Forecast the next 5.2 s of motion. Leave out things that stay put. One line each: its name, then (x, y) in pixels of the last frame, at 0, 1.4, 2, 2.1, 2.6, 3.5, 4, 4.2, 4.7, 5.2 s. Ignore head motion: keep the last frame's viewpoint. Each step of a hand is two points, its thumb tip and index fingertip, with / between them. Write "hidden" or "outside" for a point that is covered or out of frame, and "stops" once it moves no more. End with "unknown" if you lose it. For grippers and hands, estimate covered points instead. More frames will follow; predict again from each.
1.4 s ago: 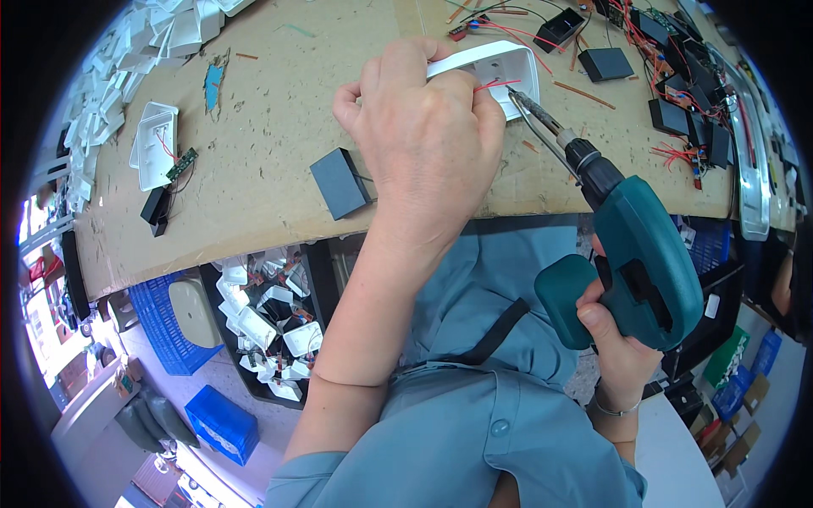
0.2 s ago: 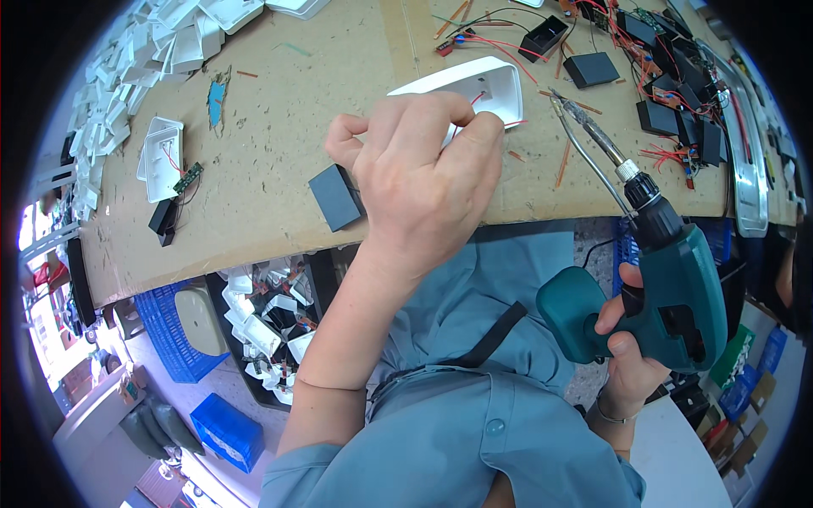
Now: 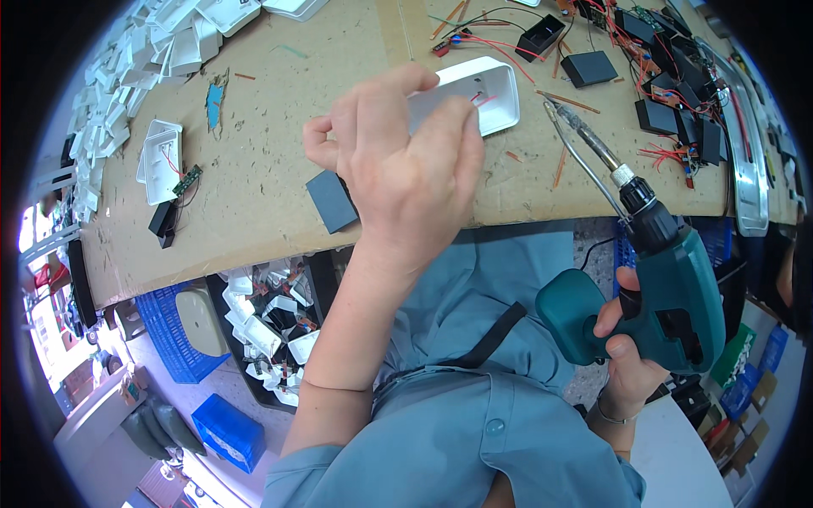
teal soldering gun: (676, 287) (635, 230) (635, 228) (635, 228) (637, 234) (635, 248) (633, 236) (632, 234) (636, 237) (638, 240)
left hand: (461, 125)/(462, 116) (450, 105)/(450, 102) (451, 105)/(452, 100) (449, 105)/(452, 102) (452, 102)/(451, 95) (452, 101)/(453, 90) (453, 101)/(452, 93) (451, 101)/(451, 93) (451, 101)/(453, 92) (445, 104)/(447, 102)
right hand: (609, 342)/(648, 267) (578, 287)/(606, 226) (580, 285)/(605, 227) (579, 284)/(599, 244) (580, 292)/(612, 224) (574, 295)/(590, 280) (573, 285)/(591, 244) (573, 284)/(590, 244) (574, 289)/(592, 268) (574, 291)/(590, 273)

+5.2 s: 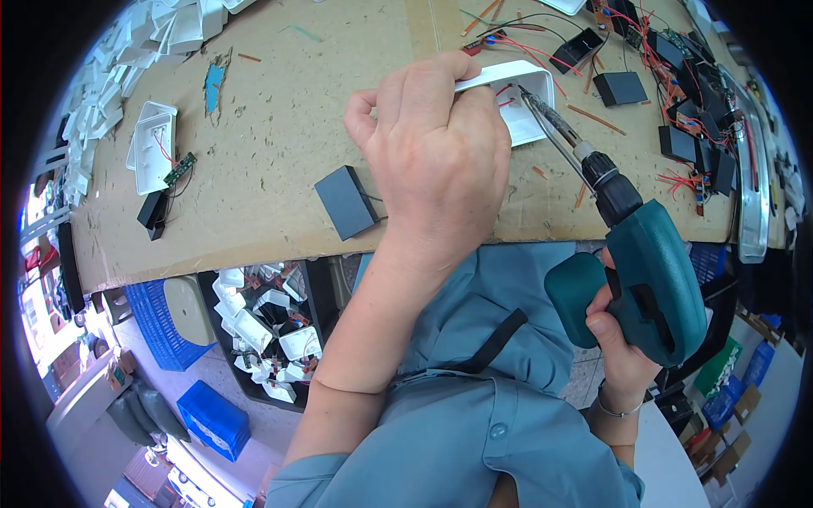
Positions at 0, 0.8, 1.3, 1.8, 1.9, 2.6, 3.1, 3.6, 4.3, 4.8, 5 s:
teal soldering gun: (652, 269) (656, 259) (658, 275) (680, 296) (680, 297) (692, 301) (698, 295) (703, 300) (703, 322) (708, 326) (709, 319)
white plastic casing: (497, 103) (503, 107) (502, 107) (498, 102) (490, 100) (191, 109) (185, 133) stops
black box with wired circuit board: (346, 202) (350, 201) (350, 202) (350, 200) (341, 205) (229, 209) (183, 213) stops
white plastic casing: hidden hidden hidden hidden hidden outside outside (306, 41) (519, 129) stops
left hand: (475, 109)/(479, 108) (487, 112)/(489, 101) (490, 118)/(487, 108) (486, 114)/(482, 98) (487, 117)/(479, 101) (193, 123)/(187, 114) outside (265, 62)/(286, 38) (475, 81)/(487, 79) (513, 55)/(523, 42) (518, 55)/(524, 40)
right hand: (585, 313)/(603, 297) (593, 316)/(636, 253) (592, 327)/(636, 261) (612, 342)/(655, 270) (614, 342)/(656, 271) (638, 334)/(677, 276) (646, 328)/(682, 272) (657, 331)/(690, 277) (651, 356)/(691, 298) (662, 359)/(693, 301) (663, 350)/(693, 293)

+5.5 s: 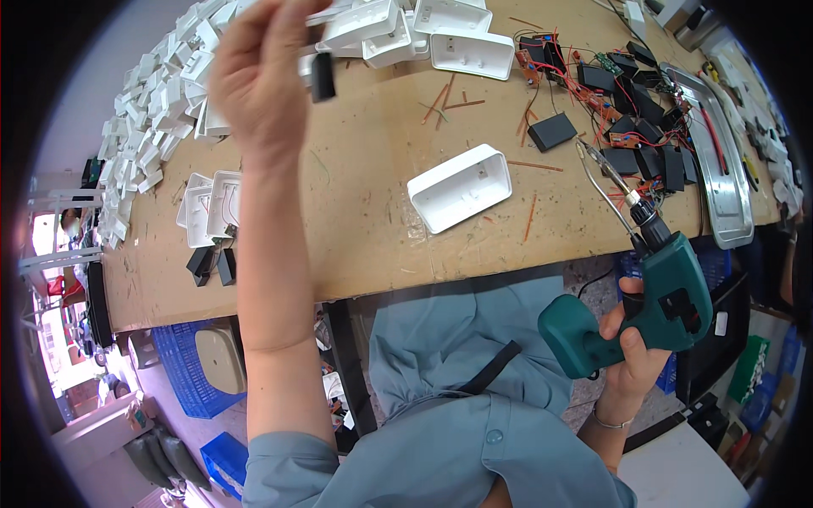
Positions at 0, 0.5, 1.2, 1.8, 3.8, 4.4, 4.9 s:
teal soldering gun: (675, 283) (618, 197) (575, 157) (606, 170) (602, 281) stops
black box with wired circuit board: (323, 76) (326, 149) (336, 236) (350, 239) stops
left hand: (294, 13)/outside (350, 207)/(353, 190) (441, 235)/(441, 221) (465, 242)/(468, 229) (461, 194)/(461, 185) stops
right hand: (630, 329)/(654, 271) (604, 256)/(582, 184) (574, 201)/(542, 154) (605, 227)/(570, 165) (555, 334)/(576, 287) (555, 335)/(580, 279) (557, 337)/(589, 277)

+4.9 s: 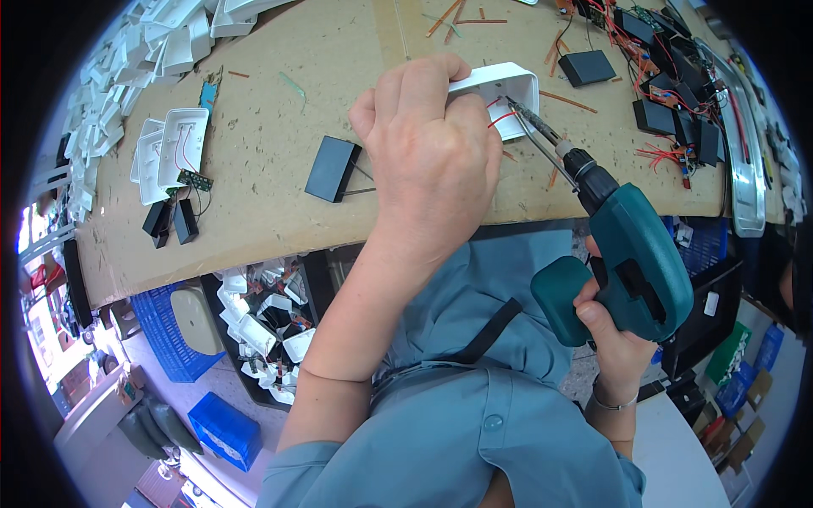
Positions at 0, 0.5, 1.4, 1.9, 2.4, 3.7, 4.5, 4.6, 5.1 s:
teal soldering gun: (638, 250) (638, 254) (670, 291) (678, 289) (679, 290) (651, 249) (644, 232) (644, 232) (640, 241)
right hand: (578, 306)/(616, 239) (577, 311)/(615, 242) (604, 341)/(644, 264) (616, 338)/(656, 259) (621, 339)/(655, 262) (597, 299)/(624, 230) (589, 281)/(607, 237) (591, 281)/(609, 242) (587, 293)/(617, 238)

